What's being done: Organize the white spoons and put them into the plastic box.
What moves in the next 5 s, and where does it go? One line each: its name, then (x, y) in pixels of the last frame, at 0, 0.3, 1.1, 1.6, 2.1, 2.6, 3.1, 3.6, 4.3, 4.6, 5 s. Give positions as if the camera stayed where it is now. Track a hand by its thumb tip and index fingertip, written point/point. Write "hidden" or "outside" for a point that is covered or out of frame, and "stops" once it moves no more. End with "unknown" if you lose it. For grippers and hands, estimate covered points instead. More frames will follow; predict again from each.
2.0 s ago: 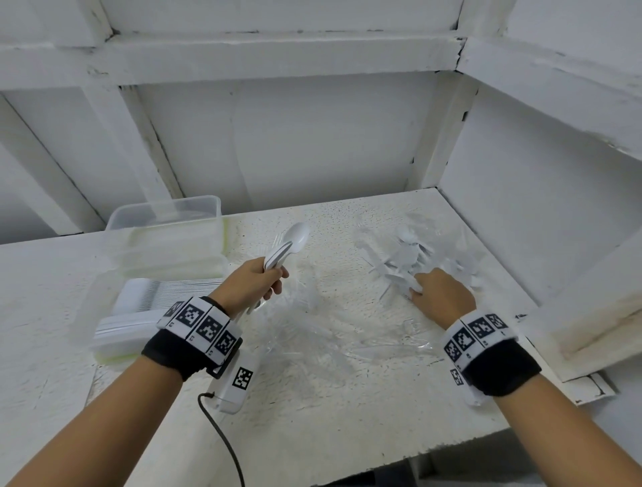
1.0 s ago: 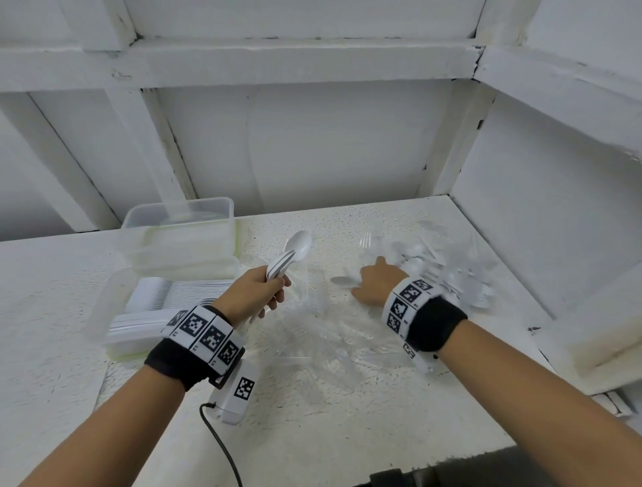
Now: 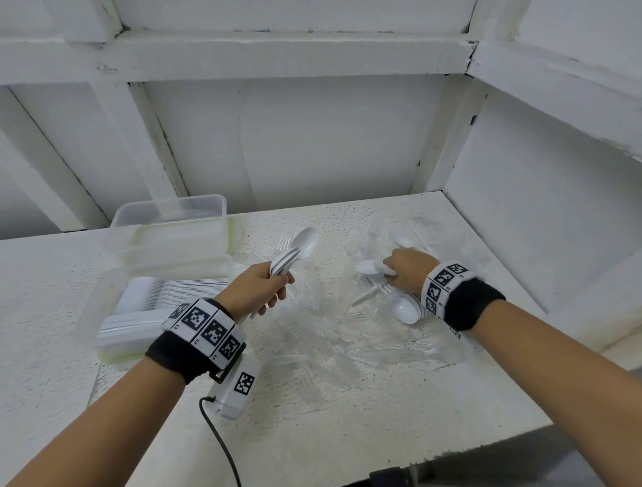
bunch of white plastic spoons: (287, 259) (287, 260) (288, 265) (286, 264) (288, 264) (285, 256) (274, 263) (258, 274) (260, 304) (254, 298) (252, 288)
few white plastic spoons: (379, 268) (371, 279) (402, 256) (399, 250) (397, 251) (396, 199) (326, 209) (322, 219) (284, 245) (300, 235) (292, 270)
left hand: (283, 277)/(292, 283) (284, 278)/(293, 285) (284, 283)/(293, 289) (283, 281)/(292, 288) (286, 280)/(294, 288) (286, 264)/(293, 278) (291, 258)/(299, 270) (278, 260)/(280, 257) (263, 250)/(288, 289) (280, 272)/(276, 286) (270, 251)/(270, 278)
right hand: (390, 276)/(393, 279) (376, 288)/(382, 281) (401, 274)/(415, 270) (398, 265)/(402, 267) (396, 264)/(405, 257) (405, 195)/(408, 193) (318, 210)/(336, 227) (313, 224)/(315, 235) (268, 248)/(280, 253) (285, 232)/(292, 236) (269, 262)/(274, 269)

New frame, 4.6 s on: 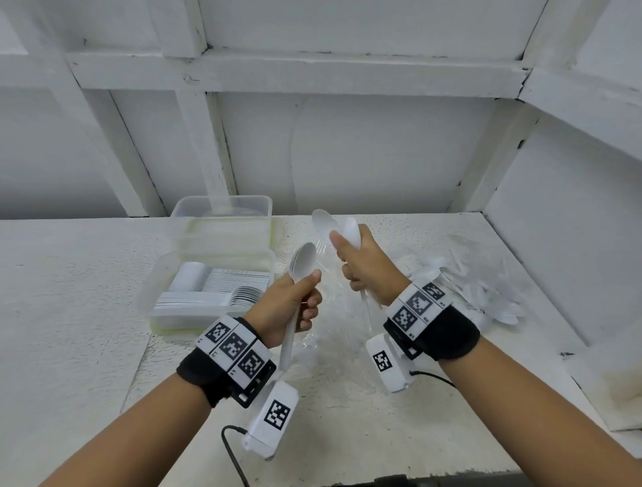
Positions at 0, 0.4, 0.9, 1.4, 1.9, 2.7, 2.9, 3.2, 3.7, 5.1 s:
bunch of white plastic spoons: (296, 289) (295, 279) (266, 270) (294, 288) (296, 292) (309, 304) (312, 301) (293, 295) (255, 277) (204, 287)
few white plastic spoons: (343, 237) (333, 268) (353, 259) (313, 269) hidden hidden hidden hidden hidden hidden
left hand: (321, 269)/(316, 281) (315, 248)/(312, 273) (276, 244)/(280, 256) (316, 269)/(325, 264) (324, 278)/(321, 283) (341, 283)/(332, 290) (327, 287)/(331, 304) (317, 308)/(288, 324) (248, 277)/(244, 293) (208, 291)/(208, 290)
right hand: (330, 232)/(336, 237) (313, 258)/(316, 265) (343, 250)/(344, 256) (304, 245)/(309, 268) (308, 238)/(317, 241) (301, 234)/(319, 252) (318, 224)/(334, 247) (299, 293)/(294, 275) (287, 267)/(280, 266) (224, 287)/(230, 288)

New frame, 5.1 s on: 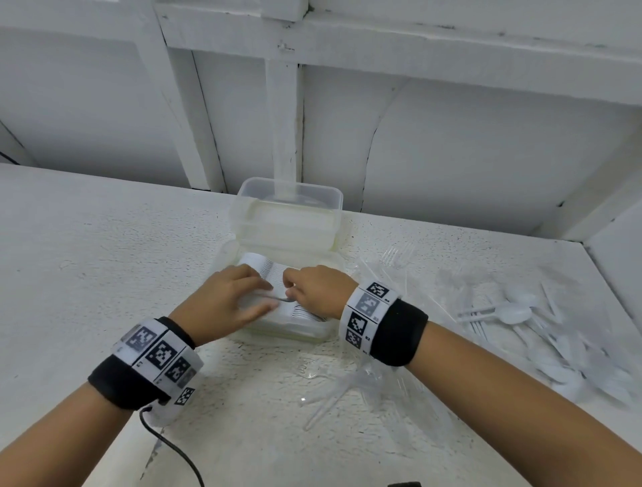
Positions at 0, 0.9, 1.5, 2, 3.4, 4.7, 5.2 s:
bunch of white plastic spoons: hidden hidden hidden hidden (487, 277) (511, 304) (503, 316)
few white plastic spoons: hidden hidden hidden hidden hidden (578, 314) (554, 300)
left hand: (279, 301)/(271, 291) (218, 258)/(220, 246) (247, 243)/(251, 232) (471, 304)/(468, 305) (471, 288)/(474, 297) (488, 310)/(483, 312) (487, 320)/(475, 314)
right hand: (287, 289)/(292, 289) (292, 285)/(287, 292) (323, 259)/(313, 264) (507, 300)/(490, 302) (509, 333)/(522, 342) (570, 317)/(566, 311) (553, 305)/(549, 301)

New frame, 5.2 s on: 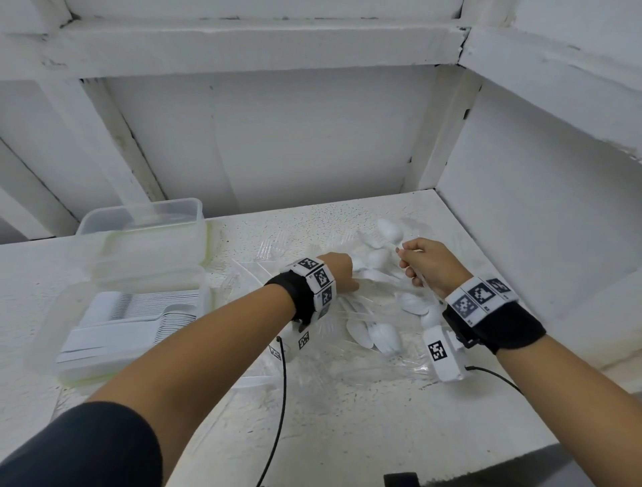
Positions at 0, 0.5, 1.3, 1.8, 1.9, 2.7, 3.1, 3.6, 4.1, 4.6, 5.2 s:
bunch of white plastic spoons: (367, 273) (357, 287) (344, 246) (308, 245) (310, 247) (361, 240) (371, 293) (367, 302) (368, 297) (372, 299) (339, 210)
few white plastic spoons: (399, 246) (378, 245) (407, 180) (386, 212) (376, 227) (407, 199) (404, 220) (399, 228) (399, 231) (394, 232) (401, 215)
left hand: (356, 282)/(346, 280) (344, 292)/(344, 281) (340, 262)/(337, 271) (316, 249)/(322, 249) (318, 254)/(325, 252) (363, 251)/(350, 273) (351, 292)/(346, 298) (351, 300)/(334, 304) (346, 305)/(347, 300) (354, 300)/(352, 295) (356, 229)/(346, 234)
right hand: (399, 251)/(398, 249) (377, 253)/(378, 261) (402, 183)/(396, 191) (389, 228)/(395, 236) (389, 237)/(397, 244) (398, 210)/(394, 216) (403, 239)/(397, 238) (396, 244)/(391, 245) (395, 248)/(390, 249) (387, 247)/(387, 250) (383, 224)/(377, 227)

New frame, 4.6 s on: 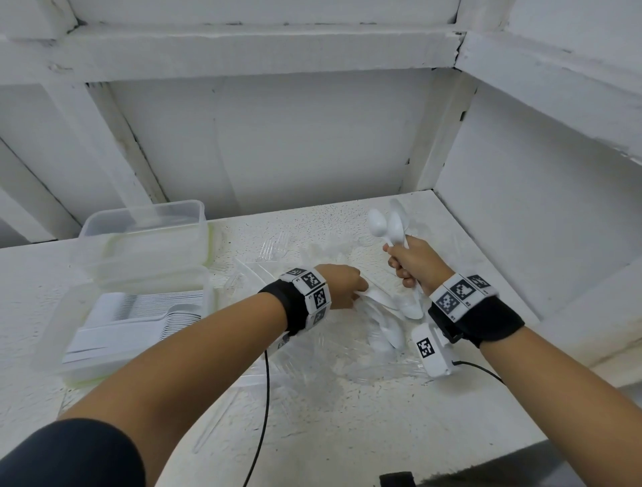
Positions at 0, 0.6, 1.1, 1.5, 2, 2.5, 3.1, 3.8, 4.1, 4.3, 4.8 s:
bunch of white plastic spoons: (373, 297) (341, 209) (283, 260) (245, 277) (231, 303) (246, 332) (254, 341) (228, 298) (230, 297) (222, 302) (234, 302)
few white plastic spoons: (394, 231) (401, 214) (333, 230) (310, 239) (286, 244) (270, 259) (272, 263) (266, 279) (258, 287) (265, 283) (263, 277)
left hand: (356, 298)/(354, 293) (358, 227)/(349, 233) (308, 284)/(301, 299) (244, 276)/(262, 295) (234, 291)/(259, 302) (252, 309)/(284, 329) (257, 332)/(285, 334) (234, 291)/(246, 301) (242, 293)/(257, 299) (228, 297)/(245, 304) (247, 300)/(266, 291)
right hand: (388, 246)/(387, 249) (384, 223)/(378, 226) (307, 245)/(314, 253) (289, 253)/(293, 266) (263, 259)/(266, 273) (250, 278)/(254, 291) (253, 289)/(270, 302) (255, 293)/(256, 297) (248, 306)/(248, 323) (263, 297)/(258, 314) (257, 293)/(255, 290)

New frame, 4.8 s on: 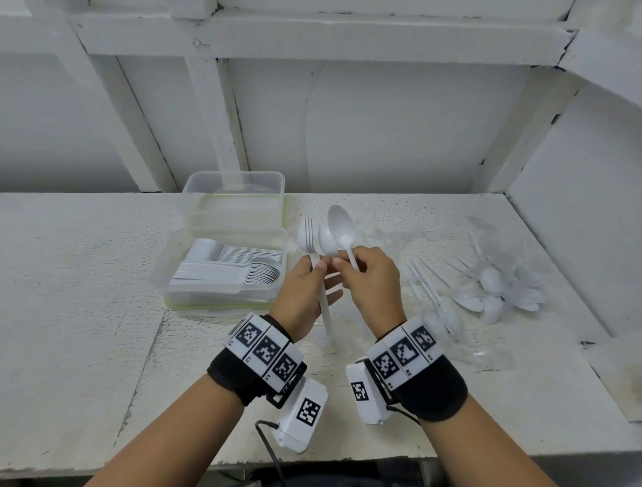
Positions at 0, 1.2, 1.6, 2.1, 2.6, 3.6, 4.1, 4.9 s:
bunch of white plastic spoons: (315, 259) (317, 257) (309, 258) (287, 254) (261, 273) (237, 278) (233, 278) (220, 278)
left hand: (327, 258)/(343, 255) (326, 256)/(344, 253) (315, 258)/(330, 257) (297, 249)/(307, 260) (270, 282)/(266, 286) (251, 288)/(232, 282) (244, 290)/(238, 273) (164, 246)/(171, 233)
right hand: (336, 254)/(334, 252) (331, 255)/(322, 242) (321, 251)/(313, 251) (307, 247)/(297, 249) (264, 278)/(261, 258) (249, 225)/(246, 223) (250, 248)/(245, 249) (244, 253)/(249, 261)

